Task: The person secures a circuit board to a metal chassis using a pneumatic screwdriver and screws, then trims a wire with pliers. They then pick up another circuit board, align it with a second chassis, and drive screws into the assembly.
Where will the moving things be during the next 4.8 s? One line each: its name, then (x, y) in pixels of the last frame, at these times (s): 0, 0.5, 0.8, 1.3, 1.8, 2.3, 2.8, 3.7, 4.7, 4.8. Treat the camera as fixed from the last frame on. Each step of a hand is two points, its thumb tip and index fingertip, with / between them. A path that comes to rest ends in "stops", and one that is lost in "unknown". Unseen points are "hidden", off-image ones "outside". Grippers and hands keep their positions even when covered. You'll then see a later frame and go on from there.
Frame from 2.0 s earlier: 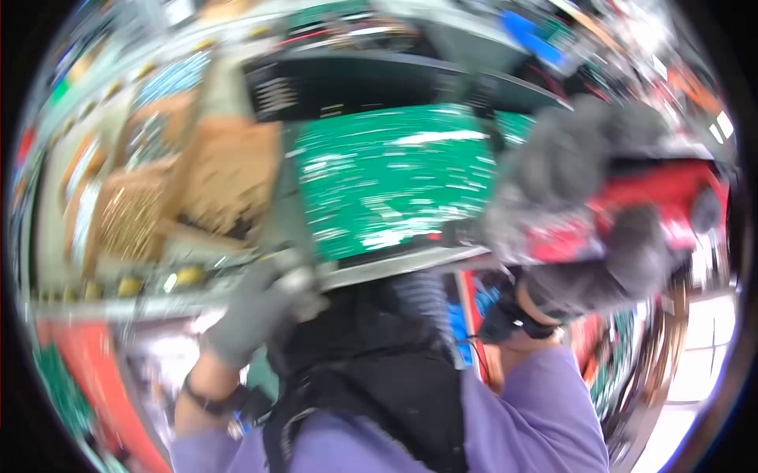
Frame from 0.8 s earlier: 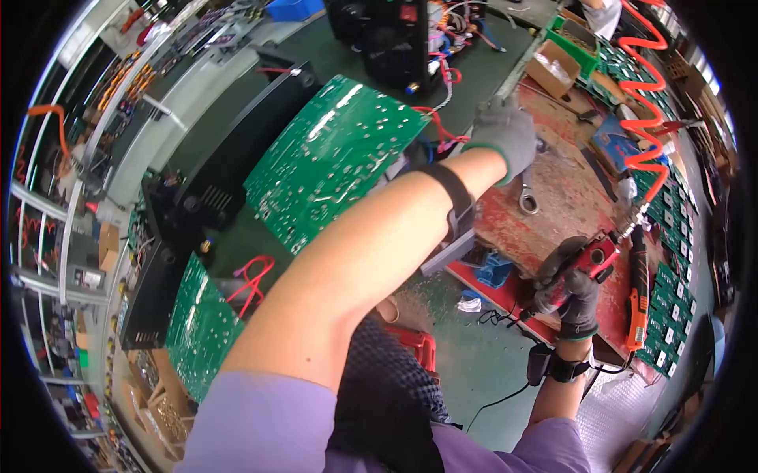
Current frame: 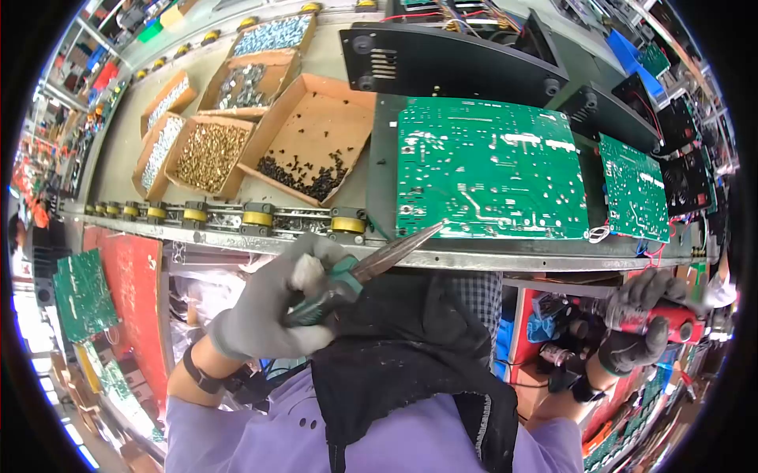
red pneumatic screwdriver: (657, 320) (582, 279) (368, 204) (264, 200) (219, 210) (222, 218) (586, 231) (546, 184) (665, 262) (674, 274)
teal-handled needle-nose pliers: (353, 273) (367, 275) (356, 259) (350, 254) (342, 253) (340, 253) (282, 212) (219, 161) stops
left hand: (325, 328)/(336, 298) (329, 311)/(325, 295) (317, 269)/(315, 243) (308, 253)/(306, 241) (303, 257)/(300, 235) (302, 256)/(297, 238) (219, 179)/(208, 151) (334, 123)/(372, 140) (262, 94)/(250, 84) (258, 90)/(252, 78)
right hand: (658, 326)/(672, 283) (623, 361)/(672, 212) (409, 254)/(355, 70) (273, 252)/(257, 121) (249, 276)/(204, 158) (238, 269)/(207, 113) (649, 250)/(658, 149) (678, 292)/(677, 107) (717, 269)/(728, 243) unknown

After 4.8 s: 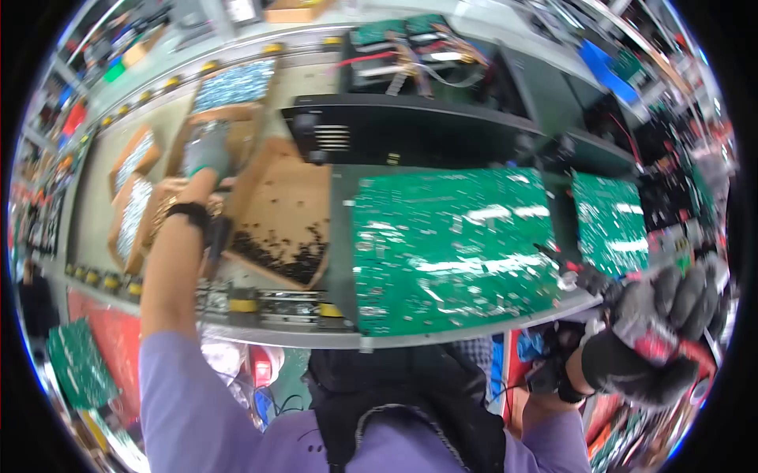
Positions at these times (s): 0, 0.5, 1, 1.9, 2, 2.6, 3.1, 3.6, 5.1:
red pneumatic screwdriver: (651, 337) (667, 323) (659, 316) (638, 308) (639, 310) (639, 311) (638, 313) (638, 314) (632, 316)
left hand: (224, 150)/(217, 136) (219, 126)/(224, 123) (488, 405)/(481, 398) (547, 318)/(548, 316) (550, 318)/(552, 319) (551, 317)/(554, 315) (552, 313)/(558, 313) stops
right hand: (682, 381)/(712, 293) (685, 333)/(698, 272) (656, 318)/(670, 255) (645, 311)/(658, 247) (656, 310)/(661, 245) (653, 309)/(658, 246) (645, 311)/(656, 247) (644, 312)/(655, 248) (639, 323)/(654, 256)

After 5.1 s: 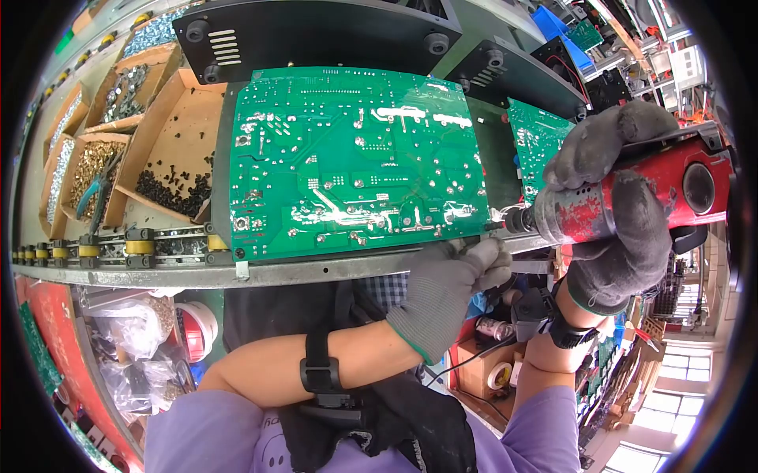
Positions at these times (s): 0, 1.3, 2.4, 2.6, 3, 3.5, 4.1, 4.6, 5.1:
red pneumatic screwdriver: (616, 201) (627, 213) (616, 257) (611, 251) (541, 272) (578, 318) (642, 398) (600, 316) (639, 266)
left hand: (489, 241)/(496, 237) (500, 255)/(503, 255) (394, 220)/(445, 179) (399, 222)/(444, 178) (222, 141)/(236, 106) (200, 138)/(206, 132) (232, 112)/(275, 184) (191, 150)/(289, 187) (136, 100)/(132, 90)
right hand: (632, 207)/(628, 111) (657, 230)/(654, 121) (626, 275)/(647, 177) (618, 258)/(635, 171) (516, 285)/(556, 203) (560, 328)/(612, 252) unknown

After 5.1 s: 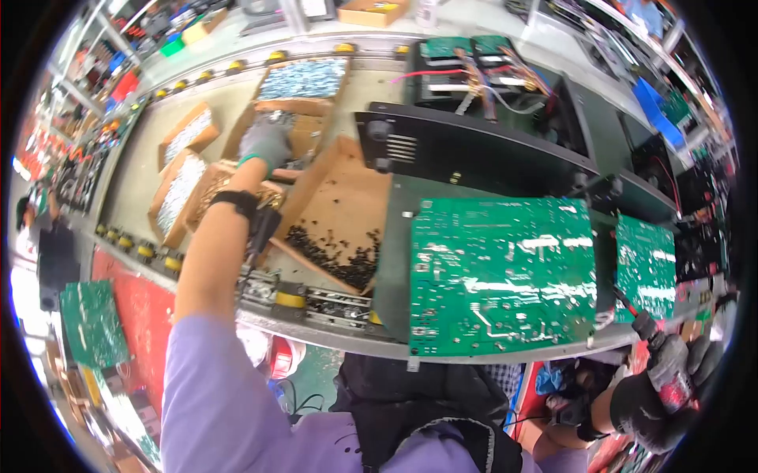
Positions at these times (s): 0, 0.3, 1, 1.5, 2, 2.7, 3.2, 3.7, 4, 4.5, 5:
red pneumatic screwdriver: (672, 378) (692, 363) (690, 336) (684, 322) (684, 319) (683, 317) (682, 317) (682, 318) (682, 319) (683, 320) (676, 315)
left hand: (282, 149)/(276, 136) (252, 121)/(254, 115) (565, 416)/(576, 397) (603, 345)/(601, 328) (607, 337)/(603, 326) (610, 331)/(605, 324) (614, 330)/(609, 321) (614, 328)/(610, 319) (613, 326)/(609, 315) (611, 306)/(608, 314) (505, 439)/(505, 431)

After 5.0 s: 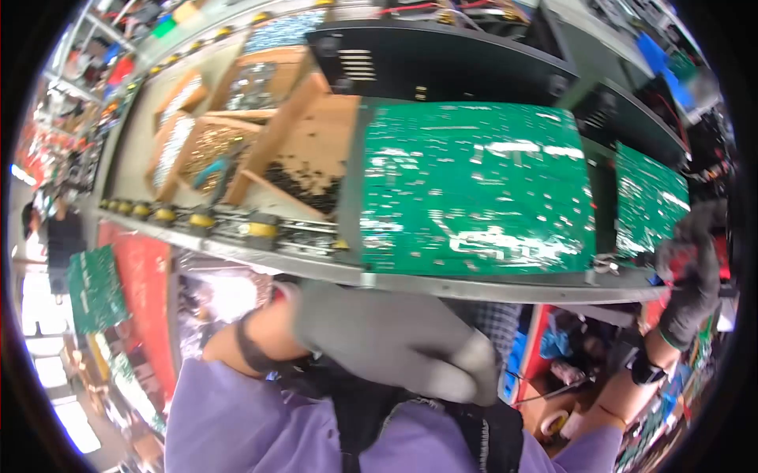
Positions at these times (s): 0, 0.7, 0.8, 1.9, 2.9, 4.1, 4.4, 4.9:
red pneumatic screwdriver: (693, 258) (712, 257) (711, 261) (710, 269) (708, 257) (707, 244) stops
teal-handled needle-nose pliers: (223, 163) (185, 125) (183, 123) (598, 296) (600, 284) (597, 275) stops
left hand: (464, 387)/(472, 379) (200, 165)/(201, 165) (172, 141)/(189, 128) (538, 315)/(556, 289) (541, 315)/(565, 286) (563, 280)/(562, 267) (563, 278)/(561, 262) (565, 277)/(567, 256)
right hand: (704, 245)/(697, 222) (709, 240)/(724, 205) (710, 244)/(724, 205) (712, 256)/(722, 210) (708, 245)/(714, 193) (711, 242)/(698, 224) (712, 238)/(702, 202) (716, 251)/(715, 197)

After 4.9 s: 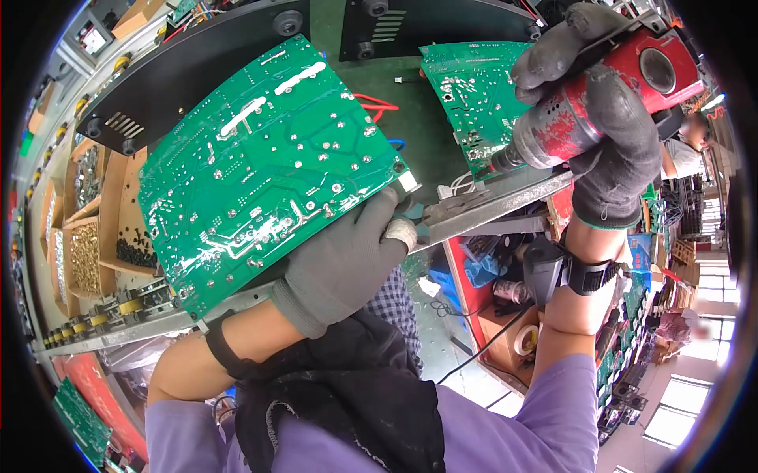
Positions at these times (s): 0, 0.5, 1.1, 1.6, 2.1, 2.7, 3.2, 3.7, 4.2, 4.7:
red pneumatic screwdriver: (592, 104) (653, 138) (593, 180) (561, 196) (546, 192) (588, 317) (366, 433) hidden hidden (229, 404)
teal-handled needle-nose pliers: (426, 216) (408, 257) (142, 318) (73, 245) (68, 240) (68, 240) (68, 240) (68, 240) (68, 240) hidden
left hand: (394, 228)/(386, 203) (361, 296)/(372, 256) (156, 383)/(132, 312) (85, 262)/(74, 258) (124, 208)/(126, 199) (124, 199)/(126, 193) (69, 261)/(101, 249) (73, 255)/(112, 269) (79, 244)/(114, 246) (76, 165)/(80, 161)
right hand: (612, 97)/(567, 17) (686, 125)/(657, 42) (581, 147)/(604, 91) (547, 164)/(558, 121) (527, 163)/(543, 133) (650, 345)/(665, 229) unknown

